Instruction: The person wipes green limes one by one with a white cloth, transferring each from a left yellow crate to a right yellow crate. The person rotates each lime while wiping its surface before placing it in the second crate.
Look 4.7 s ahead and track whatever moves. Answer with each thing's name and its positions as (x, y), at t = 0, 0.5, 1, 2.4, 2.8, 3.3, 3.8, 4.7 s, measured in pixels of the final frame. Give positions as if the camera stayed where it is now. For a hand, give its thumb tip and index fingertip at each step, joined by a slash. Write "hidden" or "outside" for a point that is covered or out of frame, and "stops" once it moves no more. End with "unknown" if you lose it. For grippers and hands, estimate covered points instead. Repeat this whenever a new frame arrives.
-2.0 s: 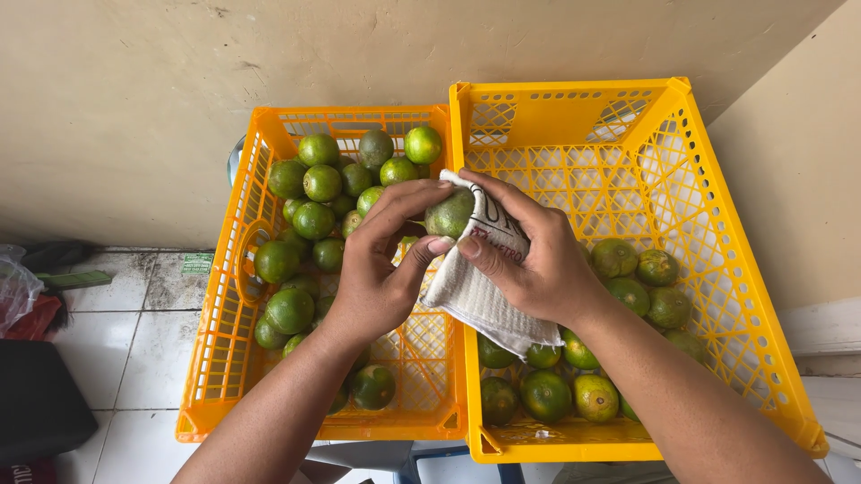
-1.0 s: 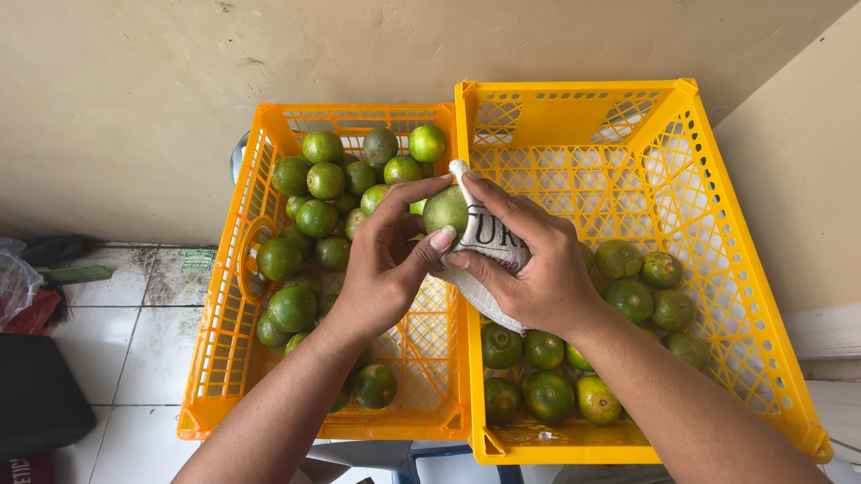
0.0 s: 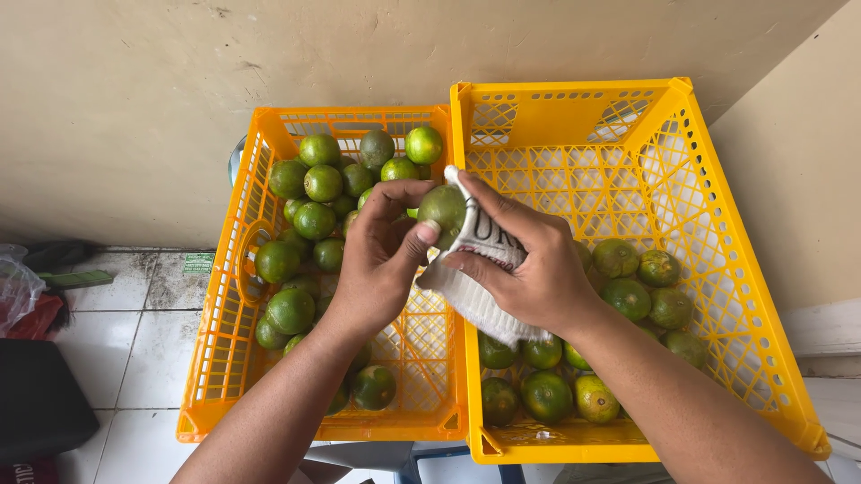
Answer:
white printed cloth: (480, 262) (476, 272) (479, 260) (478, 270) (474, 257) (479, 258) (478, 262) (471, 283)
left hand: (431, 222)/(429, 183) (445, 229)/(442, 185) (451, 240)/(445, 176) (445, 235)/(454, 177) (412, 206)/(450, 212) (441, 226)/(452, 191) (431, 214)/(442, 178) (444, 236)/(455, 187)
right hand: (453, 255)/(463, 170) (451, 259)/(455, 178) (451, 261)/(461, 176) (449, 251)/(466, 167) (434, 273)/(444, 187) (446, 255)/(459, 171) (449, 258)/(457, 176) (451, 262)/(462, 179)

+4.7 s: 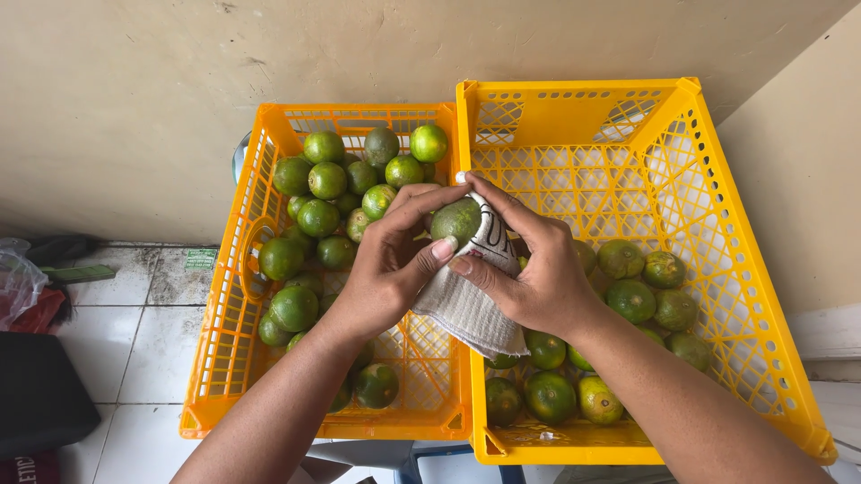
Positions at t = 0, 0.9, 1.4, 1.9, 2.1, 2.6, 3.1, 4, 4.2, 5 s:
white printed cloth: (478, 282) (484, 258) (478, 276) (475, 283) (476, 276) (479, 282) (486, 263) (476, 267) (470, 280) (477, 276)
left hand: (451, 235)/(462, 185) (428, 210)/(442, 180) (437, 220)/(449, 193) (451, 234)/(458, 195) (437, 217)/(442, 189) (458, 243)/(461, 193) (448, 234)/(455, 175) (444, 226)/(449, 197) (455, 245)/(458, 194) (448, 240)/(447, 187)

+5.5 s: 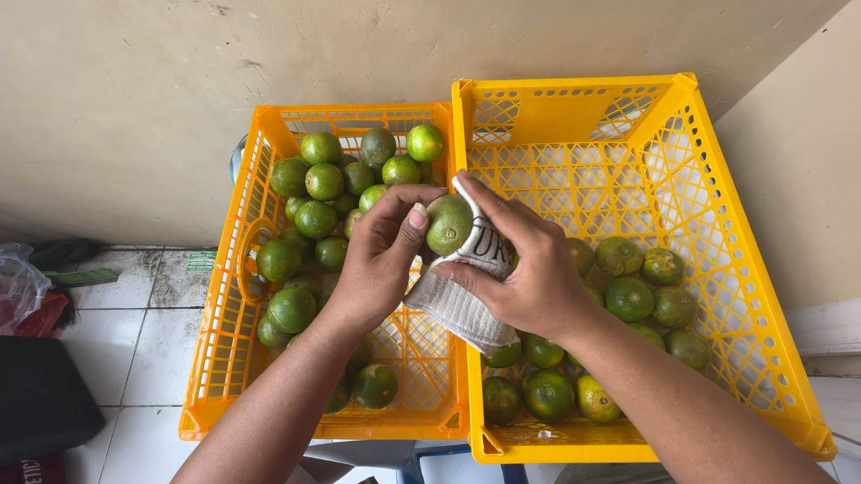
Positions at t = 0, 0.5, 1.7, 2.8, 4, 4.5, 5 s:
dull green lime: (448, 225) (444, 228) (443, 219) (447, 231) (387, 178) (406, 185) (452, 216)
white printed cloth: (470, 276) (472, 266) (471, 263) (472, 265) (449, 244) (457, 253) (482, 286)
left hand: (424, 210)/(443, 201) (424, 213)/(439, 208) (435, 229)/(447, 181) (432, 218)/(452, 201) (390, 191)/(366, 152) (398, 188)/(381, 153) (450, 235)/(434, 189)
right hand: (440, 272)/(465, 178) (440, 266)/(453, 194) (440, 260)/(462, 182) (441, 269)/(452, 192) (432, 255)/(446, 177) (451, 276)/(438, 248) (475, 216)/(474, 191)

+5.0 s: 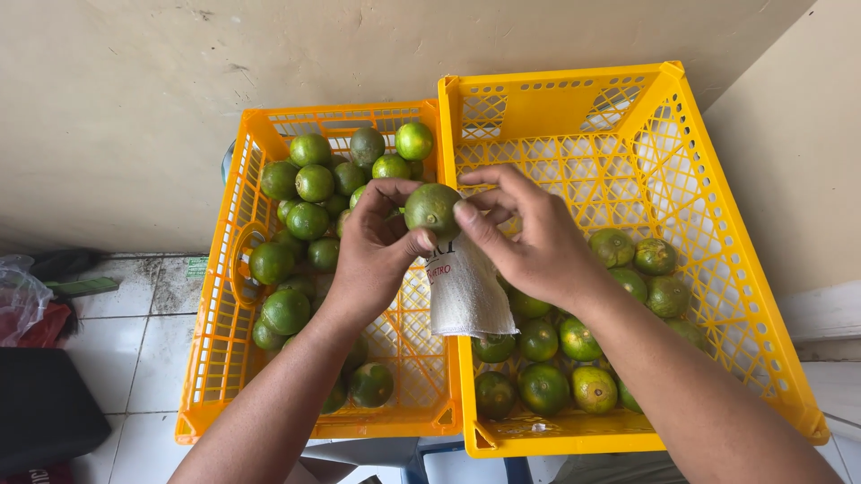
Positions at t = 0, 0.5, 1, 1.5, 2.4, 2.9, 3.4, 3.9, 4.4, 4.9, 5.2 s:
dull green lime: (433, 212) (486, 213) (640, 205) (628, 212) (627, 226) stops
white printed cloth: (465, 285) (465, 285) (465, 285) (465, 285) (465, 285) (465, 285) (446, 250) (457, 212) (470, 189) (472, 214) (462, 208)
bright green lime: (416, 202) (416, 202) (416, 202) (416, 202) (416, 202) (404, 190) (413, 192) (434, 196) (453, 190) (454, 186) (440, 184)
left hand: (436, 231)/(420, 186) (476, 256)/(440, 206) (545, 286)/(541, 248) (547, 279)/(541, 251) (397, 216)/(377, 184) (395, 159)/(402, 166) (402, 147)/(420, 187) (411, 172)/(438, 179) (443, 184)/(453, 148) (450, 195)/(453, 147) (421, 185)/(435, 159)
right hand: (458, 212)/(458, 186) (476, 219)/(483, 180) (621, 208)/(630, 183) (634, 210)/(628, 206) (425, 212)/(417, 175) (376, 206)/(405, 152) (442, 292)/(440, 251) (470, 215)/(461, 196) (473, 210)/(472, 155) (477, 209)/(467, 152) (461, 221)/(452, 169)

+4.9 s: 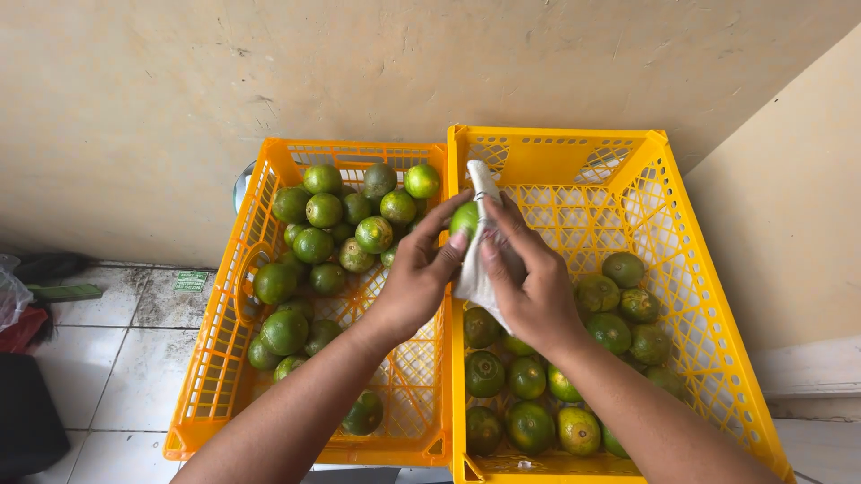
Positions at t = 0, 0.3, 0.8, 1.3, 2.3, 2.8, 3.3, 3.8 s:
white printed cloth: (482, 249) (473, 243) (479, 254) (497, 264) (496, 266) (494, 266) (492, 275) (493, 277)
bright green lime: (465, 222) (453, 219) (467, 222) (487, 243) (473, 232) (473, 228) (474, 223) (481, 233)
left hand: (462, 230)/(468, 187) (436, 219)/(449, 196) (450, 225)/(462, 199) (472, 243)/(485, 211) (465, 233)/(466, 199) (463, 233)/(470, 199) (467, 241)/(457, 188) (464, 236)/(477, 204)
right hand: (489, 245)/(482, 194) (473, 254)/(468, 208) (483, 248)/(481, 202) (488, 246)/(488, 197) (517, 231)/(501, 197) (510, 237)/(503, 202) (490, 246)/(498, 198) (491, 259)/(504, 206)

